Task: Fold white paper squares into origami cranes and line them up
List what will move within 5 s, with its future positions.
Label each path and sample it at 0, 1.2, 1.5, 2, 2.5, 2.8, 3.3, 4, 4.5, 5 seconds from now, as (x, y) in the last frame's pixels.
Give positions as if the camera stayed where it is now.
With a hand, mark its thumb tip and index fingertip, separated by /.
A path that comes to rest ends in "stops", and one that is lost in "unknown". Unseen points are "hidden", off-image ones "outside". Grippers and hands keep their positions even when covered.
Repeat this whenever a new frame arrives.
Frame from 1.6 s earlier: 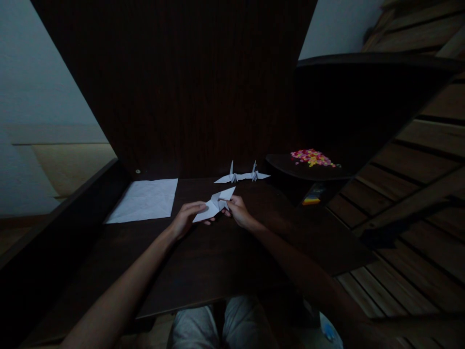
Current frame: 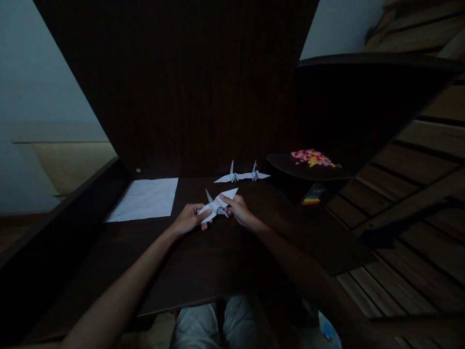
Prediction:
white origami crane: (217, 206) (217, 206) (216, 205) (208, 200) (209, 203) (236, 190) (261, 187) stops
left hand: (216, 212)/(211, 219) (215, 211)/(210, 220) (214, 211)/(210, 220) (209, 203)/(209, 207) (204, 197)/(205, 206) (198, 195)/(199, 203) (190, 199)/(191, 198) (178, 199)/(172, 196) (173, 199)/(170, 200) (169, 199)/(168, 203)
right hand: (220, 196)/(220, 201) (221, 195)/(222, 201) (220, 196)/(222, 201) (226, 191)/(223, 200) (220, 201)/(224, 208) (245, 189)/(247, 196) (265, 188)/(267, 188) (259, 189)/(263, 189) (259, 190)/(263, 191) (249, 197)/(254, 205)

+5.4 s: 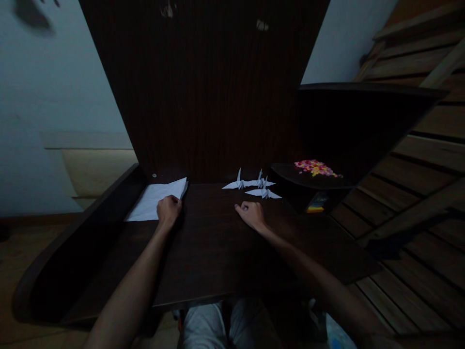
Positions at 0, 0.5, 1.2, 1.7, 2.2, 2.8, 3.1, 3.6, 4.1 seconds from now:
white paper square: (158, 199) (157, 197) (211, 208) (223, 207) (221, 207) (211, 209) (213, 211) (213, 213) (218, 219)
left hand: (180, 201)/(179, 203) (178, 194)/(176, 197) (230, 222)/(230, 225) (217, 220)/(214, 208) (223, 225)/(217, 208) (189, 195)/(190, 186) (213, 207)/(216, 199) (213, 210)/(210, 206) (219, 216)/(217, 206)
right hand: (237, 205)/(241, 214) (232, 206)/(236, 214) (225, 209)/(225, 207) (235, 205)/(233, 199) (227, 210)/(222, 195) (216, 226)/(210, 213) (212, 236)/(207, 221) (224, 224)/(220, 211) (220, 221)/(218, 209)

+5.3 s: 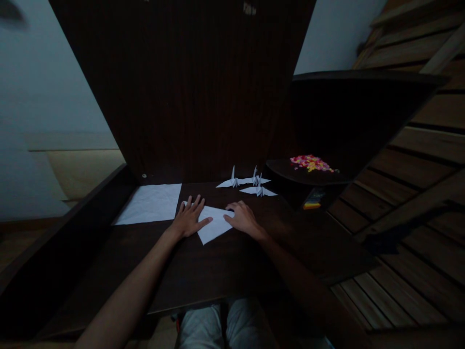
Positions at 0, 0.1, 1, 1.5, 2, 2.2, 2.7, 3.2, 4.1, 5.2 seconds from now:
white paper square: (211, 222) (211, 222) (216, 212) (220, 213) (219, 214) (218, 211) (217, 212) (210, 204) (212, 214) (212, 209)
left hand: (211, 219)/(204, 200) (213, 221)/(208, 200) (210, 216)/(207, 200) (206, 214)/(209, 210) (204, 207)/(205, 200) (203, 203)/(195, 190) (207, 204)/(205, 198) (207, 205)/(200, 192) (209, 210)/(206, 194) (212, 215)/(214, 206)
right hand: (225, 216)/(224, 210) (227, 215)/(225, 211) (225, 210)/(225, 206) (229, 207)/(228, 205) (225, 209)/(224, 198) (224, 209)/(226, 196) (220, 208)/(218, 196) (217, 217)/(213, 202) (219, 209)/(220, 206) (223, 206)/(223, 200)

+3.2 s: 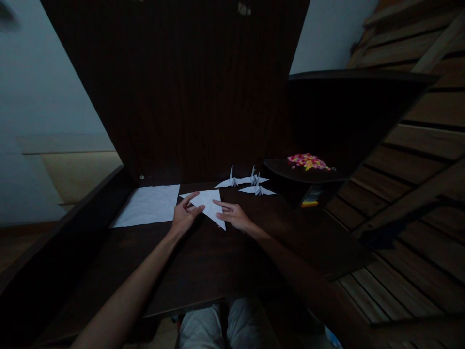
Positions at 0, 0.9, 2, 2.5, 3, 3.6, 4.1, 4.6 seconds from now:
white paper square: (209, 205) (211, 215) (211, 210) (212, 211) (212, 213) (212, 215) (214, 214) (216, 214)
left hand: (206, 206)/(198, 192) (208, 210)/(204, 194) (211, 215)/(212, 206) (216, 219)/(217, 209) (218, 221)/(218, 210) (216, 215)/(216, 210) (216, 224)/(216, 207) (216, 233)/(217, 204)
right hand: (216, 217)/(211, 203) (218, 209)/(219, 206) (222, 206)/(222, 201) (219, 208)/(219, 206) (220, 208)/(220, 205) (219, 210)/(222, 204) (224, 202)/(223, 201) (228, 199)/(226, 197)

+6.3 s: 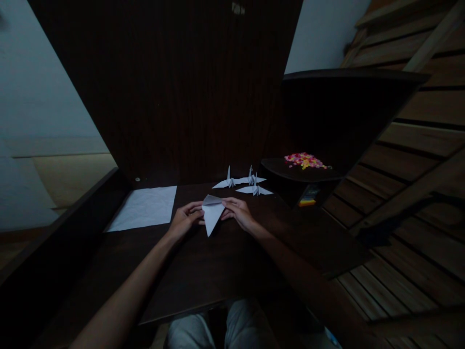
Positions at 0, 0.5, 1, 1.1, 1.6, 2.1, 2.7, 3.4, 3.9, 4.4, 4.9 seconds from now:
white paper square: (212, 212) (213, 211) (208, 209) (207, 208) (214, 199) (206, 211) (210, 193) (210, 203) (209, 204) (209, 203) (205, 201)
left hand: (206, 212)/(206, 204) (208, 211)/(208, 212) (204, 206)/(203, 210) (204, 206)/(203, 210) (205, 210)/(200, 214) (210, 214)/(203, 217) (195, 205)/(189, 211) (199, 210)/(193, 202) (193, 214)/(176, 190) (211, 227)/(212, 212) (212, 234)/(208, 207)
right hand: (222, 203)/(221, 202) (222, 203)/(223, 200) (225, 209)/(220, 199) (224, 209)/(220, 199) (228, 196)/(227, 202) (218, 209)/(212, 209) (223, 206)/(222, 203) (224, 205)/(224, 201) (223, 211)/(223, 207) (221, 215)/(219, 210) (217, 222)/(213, 211)

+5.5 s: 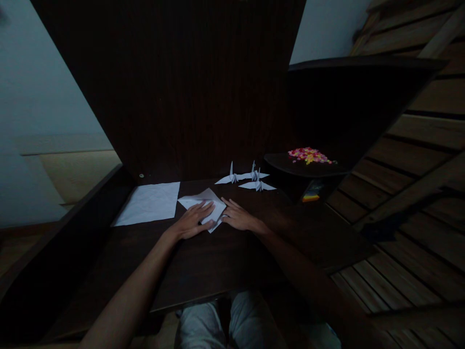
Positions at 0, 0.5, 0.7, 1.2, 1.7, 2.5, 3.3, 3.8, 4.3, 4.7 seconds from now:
white paper square: (206, 207) (207, 210) (207, 208) (208, 210) (209, 210) (209, 208) (216, 209) stops
left hand: (214, 227)/(216, 207) (215, 226)/(216, 214) (209, 215)/(210, 201) (197, 206)/(184, 182) (201, 206)/(185, 182) (196, 195)/(192, 197) (212, 230)/(215, 207) (207, 221)/(211, 205) (210, 221)/(206, 190) (210, 213)/(208, 192)
right hand: (221, 220)/(215, 218) (225, 213)/(217, 201) (223, 212)/(218, 202) (222, 211)/(219, 201) (222, 212)/(223, 207) stops

